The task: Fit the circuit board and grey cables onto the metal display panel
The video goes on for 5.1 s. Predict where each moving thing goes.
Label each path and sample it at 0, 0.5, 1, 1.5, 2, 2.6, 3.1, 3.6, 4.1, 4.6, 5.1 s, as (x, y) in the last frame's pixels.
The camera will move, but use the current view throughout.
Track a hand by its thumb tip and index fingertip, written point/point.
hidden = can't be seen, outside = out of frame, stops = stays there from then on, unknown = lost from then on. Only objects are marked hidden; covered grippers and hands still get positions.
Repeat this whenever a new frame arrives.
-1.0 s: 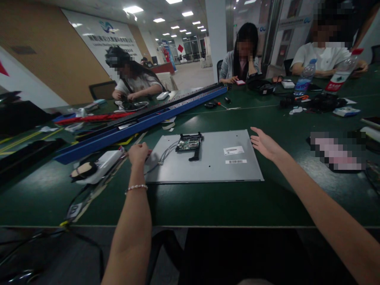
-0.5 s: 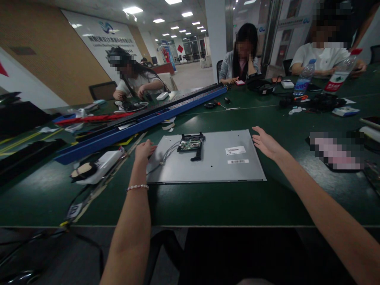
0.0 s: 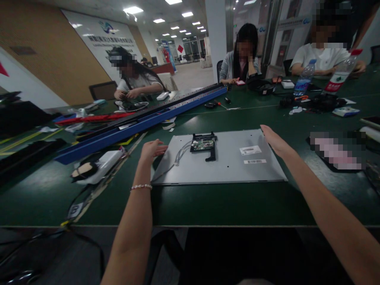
grey metal display panel: (218, 157) (226, 158) (234, 158) (241, 158) (242, 159) (246, 160) stops
circuit board in black bracket: (204, 144) (204, 144) (204, 144) (204, 144) (204, 144) (204, 144) (204, 144) (231, 146) (234, 147) (238, 150) (240, 151)
grey cables: (179, 155) (179, 155) (179, 155) (179, 155) (179, 155) (179, 155) (179, 155) (179, 155) (179, 155) (211, 159) (213, 160)
left hand: (160, 140)/(164, 143) (167, 138)/(168, 140) (174, 138)/(175, 141) (181, 139)/(182, 141) (184, 137)/(184, 138) (187, 138)/(189, 138) (193, 140)/(192, 138) (199, 145)/(199, 141) (208, 152)/(209, 146) (212, 156)/(215, 150) (213, 156)/(216, 150)
right hand: (261, 126)/(257, 125) (263, 131)/(264, 126) (271, 133)/(274, 125) (277, 134)/(283, 126) (280, 133)/(285, 126) (281, 134)/(287, 126) (264, 136)/(266, 126) (238, 151)/(234, 144) (242, 152)/(242, 150) (244, 158)/(240, 135) (248, 160)/(242, 134)

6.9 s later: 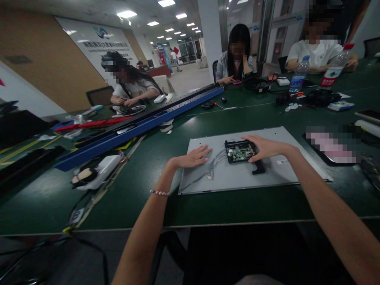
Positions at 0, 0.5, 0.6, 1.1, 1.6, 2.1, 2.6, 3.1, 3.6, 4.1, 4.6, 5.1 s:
grey tape strip: (169, 132) (169, 132) (169, 132) (169, 132) (169, 132) (169, 132) (169, 132) (168, 129) (168, 129) (163, 130) (201, 141) (231, 143)
left hand: (209, 160)/(212, 149) (208, 166)/(213, 150) (207, 167)/(213, 150) (207, 168)/(212, 150) (207, 168)/(212, 150) (204, 168)/(210, 151) (170, 132)/(166, 124) (165, 132)/(167, 133) (164, 132)/(166, 134) (165, 133)/(168, 135) (202, 141)/(205, 140) (227, 145)/(232, 145)
right hand: (251, 161)/(241, 136) (254, 163)/(243, 138) (254, 163)/(242, 138) (253, 163)/(242, 138) (249, 144)/(244, 133) (246, 142)/(241, 136) (245, 144)/(239, 138) (245, 145)/(241, 139) (244, 145)/(240, 139) (244, 146)/(240, 139) (240, 142)/(234, 135) (236, 143)/(232, 143)

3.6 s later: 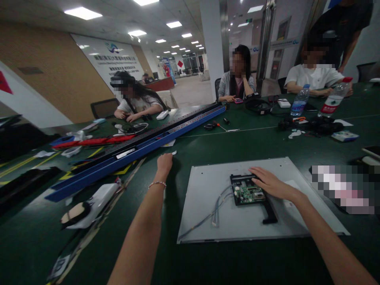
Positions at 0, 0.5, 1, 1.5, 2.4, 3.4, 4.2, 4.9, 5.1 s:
grey tape strip: (173, 154) (168, 156) (208, 174) (242, 186) (249, 181) (253, 182) stops
left hand: (169, 158)/(171, 159) (170, 159)/(172, 161) (209, 174)/(212, 172) (236, 184)/(242, 184) (240, 189)/(242, 185) (201, 169)/(204, 165) (187, 161)/(182, 157) (187, 158)/(181, 155) (186, 159)/(180, 154)
right hand: (254, 181)/(249, 171) (253, 182)/(248, 171) (250, 181)/(243, 171) (247, 185)/(242, 183) (254, 177)/(250, 178) (258, 173)/(251, 171) stops

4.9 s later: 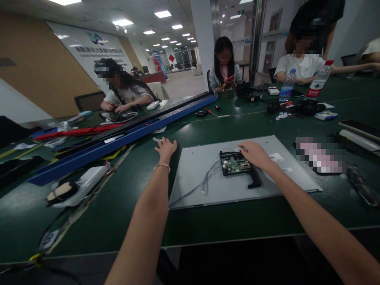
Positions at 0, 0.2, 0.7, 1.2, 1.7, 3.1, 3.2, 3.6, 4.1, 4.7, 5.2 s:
grey metal display panel: (235, 170) (235, 170) (235, 170) (235, 170) (235, 170) (235, 170) (235, 170) (235, 170) (235, 170) (212, 174) (181, 172)
grey cables: (207, 177) (207, 177) (207, 177) (207, 177) (208, 178) (207, 180) (207, 180) (142, 182) stops
grey tape strip: (158, 140) (159, 141) (200, 140) (216, 159) (207, 167) (210, 174) (210, 174) (211, 177) (147, 180) stops
left hand: (175, 141)/(170, 139) (174, 141)/(168, 138) (197, 144)/(201, 131) (212, 162)/(217, 147) (199, 163)/(210, 155) (212, 178)/(212, 171) (212, 179)/(212, 172) (216, 176)/(213, 165) (205, 156)/(205, 153) (201, 155)/(201, 151) (221, 168)/(220, 159)
right hand: (242, 149)/(238, 147) (242, 149)/(237, 147) (233, 151)/(228, 146) (222, 163)/(217, 162) (221, 171)/(217, 173) (216, 185)/(216, 188) (216, 184)/(215, 189) (250, 155)/(244, 152) (274, 174)/(264, 160) (241, 175)/(238, 162) (211, 177)/(208, 163)

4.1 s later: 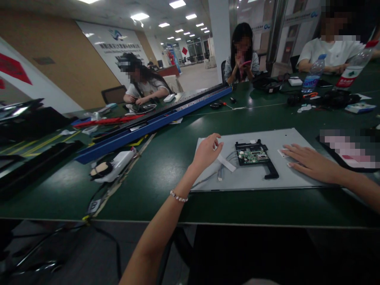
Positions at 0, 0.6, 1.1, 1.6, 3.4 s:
grey metal display panel: (254, 160) (227, 161) (197, 158) stops
left hand: (221, 144)/(222, 141) (218, 143)/(218, 139) (237, 155)/(235, 148) (231, 151)/(227, 147) (234, 157)/(228, 147)
right hand: (290, 166)/(281, 152) (256, 165)/(252, 152) (225, 165)/(222, 152) (226, 157)/(219, 150) unknown

